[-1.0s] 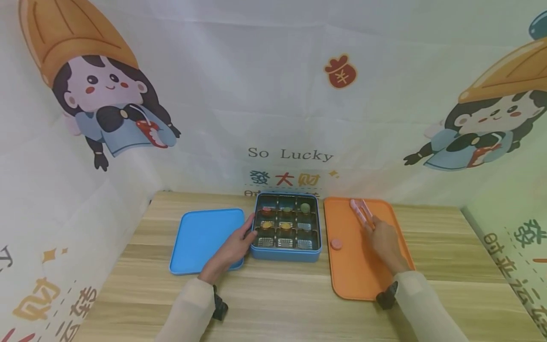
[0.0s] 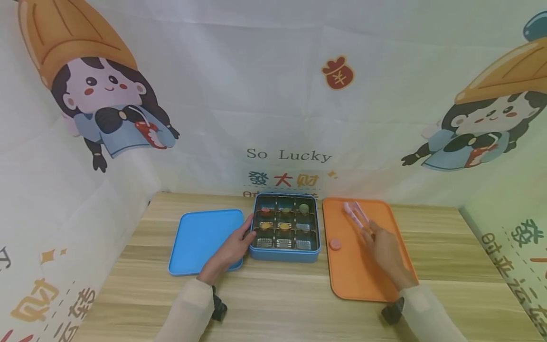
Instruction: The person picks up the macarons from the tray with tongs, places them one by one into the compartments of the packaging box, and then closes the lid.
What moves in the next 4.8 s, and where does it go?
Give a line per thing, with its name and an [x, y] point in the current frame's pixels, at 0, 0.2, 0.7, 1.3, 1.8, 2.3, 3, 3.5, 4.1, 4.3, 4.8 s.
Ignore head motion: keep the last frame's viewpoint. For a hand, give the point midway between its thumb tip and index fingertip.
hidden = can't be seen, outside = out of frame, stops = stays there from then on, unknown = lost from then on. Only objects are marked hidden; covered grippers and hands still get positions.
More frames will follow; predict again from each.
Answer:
pink-tipped tongs: [362, 220] [358, 220] [347, 222] [337, 228] [333, 231] [329, 233] [332, 231] [351, 238] [361, 256] stops
pink macaron: [350, 206] [345, 206] [334, 208] [320, 214] [316, 217] [309, 220] [305, 226] stops
right hand: [351, 226] [349, 222] [341, 224] [333, 229] [328, 231] [323, 233] [325, 232] [345, 237] [355, 253] stops

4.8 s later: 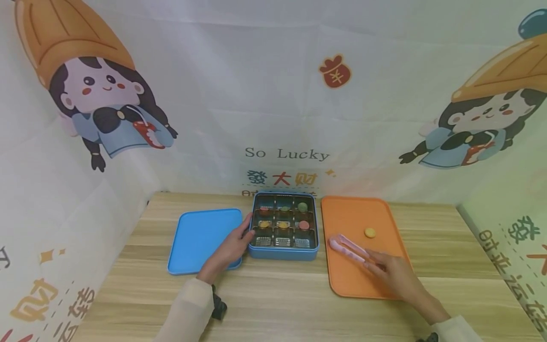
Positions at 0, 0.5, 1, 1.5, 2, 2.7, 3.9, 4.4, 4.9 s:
pink-tipped tongs: [357, 254] [355, 246] [351, 243] [341, 243] [334, 246] [331, 247] [375, 240] [387, 245] [388, 246]
pink macaron: [335, 241] [333, 233] [329, 229] [317, 229] [309, 233] [305, 236] [303, 245] stops
right hand: [352, 251] [351, 247] [346, 242] [338, 242] [331, 244] [326, 245] [364, 240] [377, 244] [380, 245]

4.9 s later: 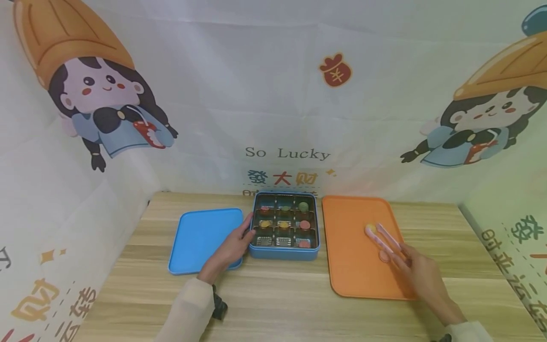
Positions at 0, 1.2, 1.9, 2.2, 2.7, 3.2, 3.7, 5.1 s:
pink-tipped tongs: [390, 246] [380, 243] [352, 237] [340, 241] [330, 246] [324, 247] [319, 250] [322, 246]
yellow macaron: [371, 229] [362, 226] [332, 220] [318, 225] [307, 232] [302, 234] [296, 235] [286, 243]
right hand: [381, 245] [369, 244] [345, 237] [335, 241] [326, 245] [321, 246] stops

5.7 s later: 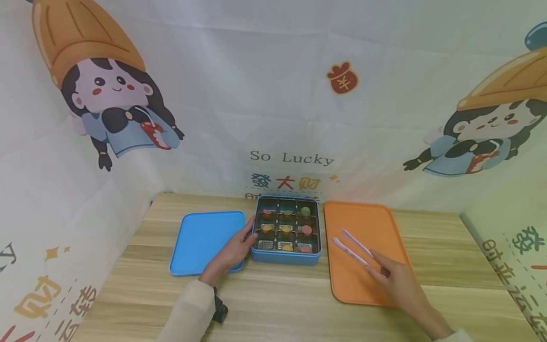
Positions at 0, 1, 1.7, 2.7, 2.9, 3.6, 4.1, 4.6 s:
pink-tipped tongs: [362, 255] [410, 275] [412, 275] [399, 269] [395, 267] [371, 257] [358, 252] [347, 248]
pink macaron: [386, 263] [386, 263] [386, 261] [374, 254] [369, 253] [347, 244] [334, 239] [323, 237]
right hand: [355, 253] [401, 272] [405, 274] [393, 269] [389, 268] [367, 257] [355, 251] [345, 249]

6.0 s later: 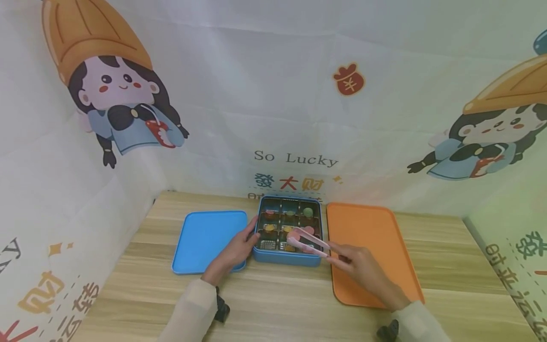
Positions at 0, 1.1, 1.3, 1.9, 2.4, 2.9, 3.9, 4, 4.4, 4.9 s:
pink-tipped tongs: [316, 246] [295, 246] [295, 246] [292, 245] [292, 245] [291, 245] [346, 247] [354, 247] [373, 255] [382, 261]
pink macaron: [294, 236] [272, 238] [272, 239] [270, 238] [270, 238] [267, 246] stops
right hand: [318, 246] [296, 247] [294, 246] [292, 245] [292, 246] [292, 246] [339, 247] [347, 250] [364, 256] [373, 261]

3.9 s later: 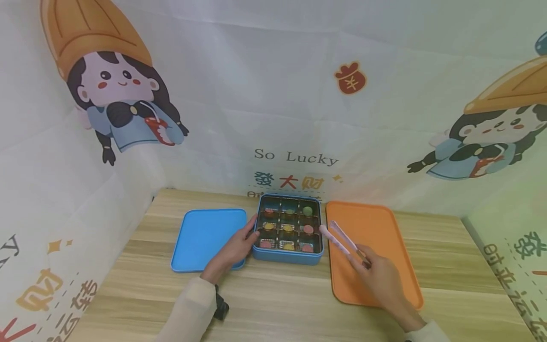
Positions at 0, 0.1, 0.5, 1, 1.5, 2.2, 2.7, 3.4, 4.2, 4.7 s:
pink-tipped tongs: [346, 246] [354, 247] [373, 254] [382, 260] [386, 265] [386, 268] [386, 270] [384, 276] stops
right hand: [339, 246] [346, 249] [363, 255] [372, 260] [376, 265] [377, 278] [376, 279] [358, 233] [272, 229] [244, 235]

